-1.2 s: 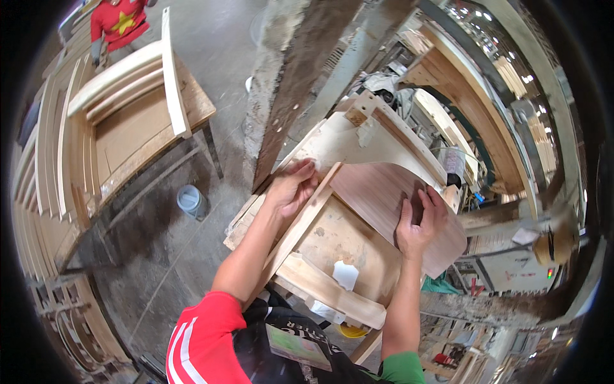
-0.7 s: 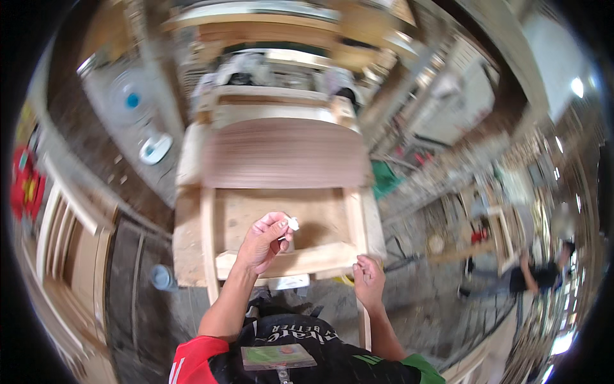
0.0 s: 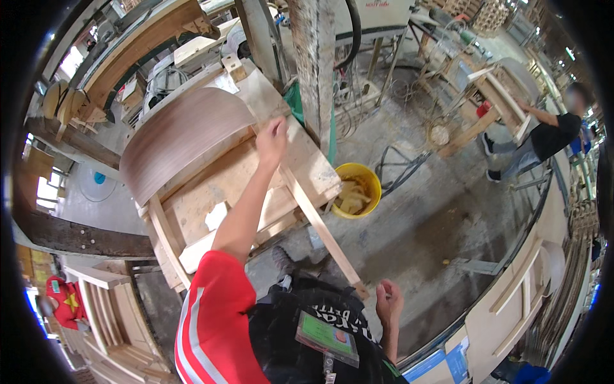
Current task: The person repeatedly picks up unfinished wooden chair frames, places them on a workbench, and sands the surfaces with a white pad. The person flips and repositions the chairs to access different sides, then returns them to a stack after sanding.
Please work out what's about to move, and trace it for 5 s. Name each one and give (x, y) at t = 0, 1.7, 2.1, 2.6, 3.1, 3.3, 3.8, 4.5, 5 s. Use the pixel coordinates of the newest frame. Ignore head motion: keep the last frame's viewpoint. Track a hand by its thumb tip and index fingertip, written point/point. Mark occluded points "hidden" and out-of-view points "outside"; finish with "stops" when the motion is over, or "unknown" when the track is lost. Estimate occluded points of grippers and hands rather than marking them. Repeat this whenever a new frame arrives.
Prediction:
wooden chair back frame with curved backrest: (245, 227) (221, 238) (237, 241) (236, 246) (228, 261) stops
white foam pad: (217, 216) (217, 216) (217, 216) (217, 216) (217, 216) (219, 215) (175, 264) (192, 276) (172, 295)
left hand: (283, 123)/(282, 119) (158, 249)/(169, 255) (172, 258)/(177, 268) (172, 265)/(169, 269) (177, 297)/(164, 288) (185, 310)/(176, 300) (170, 274)/(169, 267) (183, 278)/(182, 276) (157, 292)/(160, 291)
right hand: (377, 286)/(382, 281) (324, 301)/(329, 289) (338, 290)/(342, 276) (330, 277)/(337, 257) (220, 220)/(224, 204) (221, 211)/(221, 197) (182, 268)/(181, 263) (181, 270)/(182, 268) (160, 204)/(162, 204)

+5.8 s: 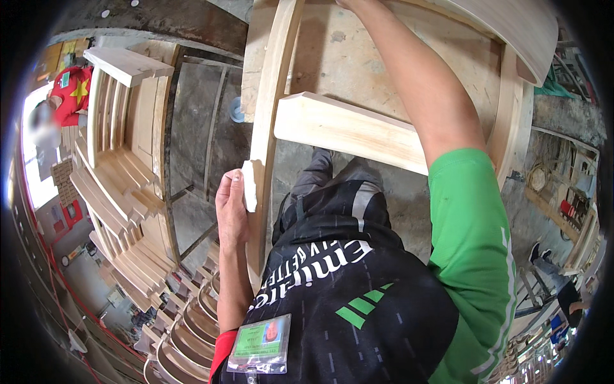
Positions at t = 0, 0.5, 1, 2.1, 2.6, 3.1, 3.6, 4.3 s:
wooden chair back frame with curved backrest: (365, 131) (365, 131) (365, 131) (365, 131) (365, 131) (365, 131) (365, 131) (389, 134)
white foam pad: (250, 185) (249, 186) (248, 185) (251, 182) (249, 179) (253, 173) (317, 138) (384, 77)
small white foam scrap: hidden hidden hidden outside (438, 54) hidden hidden hidden
left hand: (236, 174)/(246, 175) (236, 173)/(248, 173) (236, 174)/(247, 174) (236, 173)/(245, 175) (234, 174)/(244, 173) (230, 171)/(240, 168) (300, 139)/(300, 128) (256, 127)/(242, 112)
right hand: outside outside outside outside (447, 60)/(445, 51) (571, 91)/(577, 87) (437, 128)/(433, 116) (469, 197)/(479, 186)

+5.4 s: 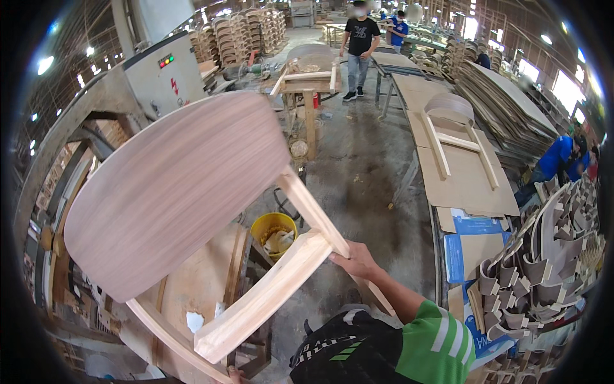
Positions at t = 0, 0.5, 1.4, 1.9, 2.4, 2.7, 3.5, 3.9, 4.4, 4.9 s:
wooden chair back frame with curved backrest: (264, 293) (322, 157) (379, 93) (343, 103) (310, 115) (315, 108) (308, 79) stops
left hand: (230, 365)/(226, 368) (230, 188)/(203, 175) (371, 70)/(376, 73) (321, 92)/(327, 93) (295, 107)/(297, 111) (304, 97)/(307, 101) (300, 71)/(302, 74) (301, 73)/(304, 77) (307, 70)/(309, 77) (299, 139)/(301, 142)
right hand: (330, 258)/(331, 246) (403, 177)/(402, 176) (426, 132)/(427, 133) (389, 101)/(394, 97) (368, 127)/(372, 125) (368, 126)/(372, 127) (334, 93)/(338, 93) (333, 92)/(335, 93) (332, 95)/(339, 95) (340, 109)/(340, 115)

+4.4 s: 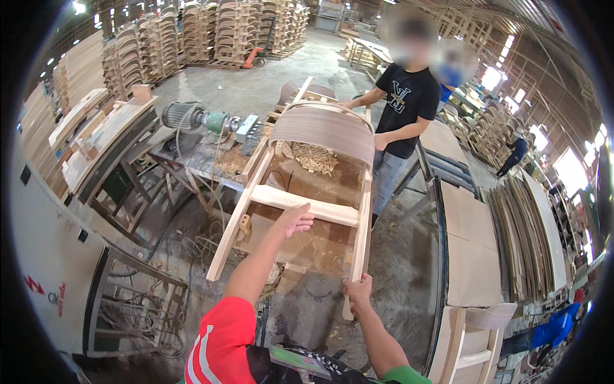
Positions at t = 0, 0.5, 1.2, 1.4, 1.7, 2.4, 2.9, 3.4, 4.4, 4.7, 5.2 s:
left hand: (311, 201)/(313, 208) (259, 380)/(261, 383) outside unknown
right hand: (345, 278)/(358, 274) (348, 309)/(344, 312) outside outside outside unknown

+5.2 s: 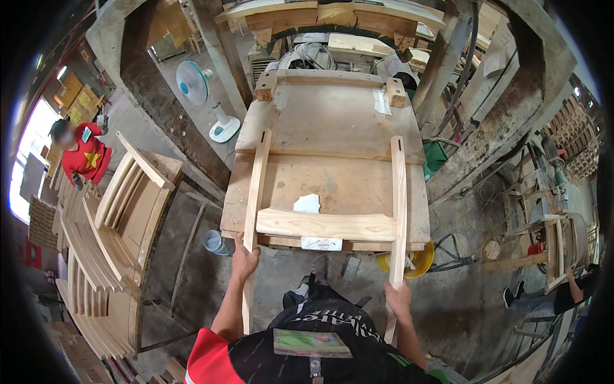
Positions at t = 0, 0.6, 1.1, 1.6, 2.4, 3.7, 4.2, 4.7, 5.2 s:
curved wooden backrest panel: hidden hidden hidden hidden hidden outside (452, 258) (366, 133) (343, 129)
left hand: (257, 249)/(240, 231) (312, 191)/(306, 170) (430, 311)/(432, 301) (424, 339)/(431, 330) (394, 332)/(397, 325) (506, 364)/(519, 368) (370, 232)/(386, 205) (267, 149)/(261, 114) (253, 126)/(244, 109)
right hand: (386, 284)/(395, 278) (386, 310)/(404, 305) outside unknown

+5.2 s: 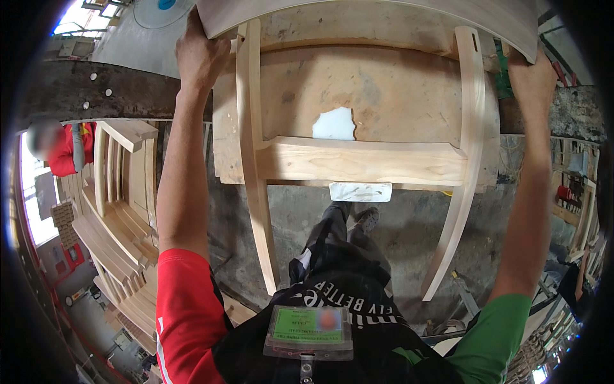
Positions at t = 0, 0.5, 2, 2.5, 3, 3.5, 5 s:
H-shaped wooden chair frame: (361, 161) (361, 161) (361, 161) (361, 161) (362, 161) (362, 162) (357, 119)
curved wooden backrest panel: (384, 5) (380, 16) (468, 9) (369, 5) (366, 2) (362, 3) outside
left hand: (222, 24)/(200, 6) (224, 30)/(203, 10) (237, 3)/outside (229, 26)/outside (228, 24)/outside (222, 28)/outside (263, 250)/(276, 248)
right hand: (512, 41)/(520, 40) (501, 43)/(507, 35) (491, 37)/(499, 37) (473, 36)/(487, 39) (462, 48)/(480, 60) (463, 50)/(478, 58) (439, 248)/(431, 250)

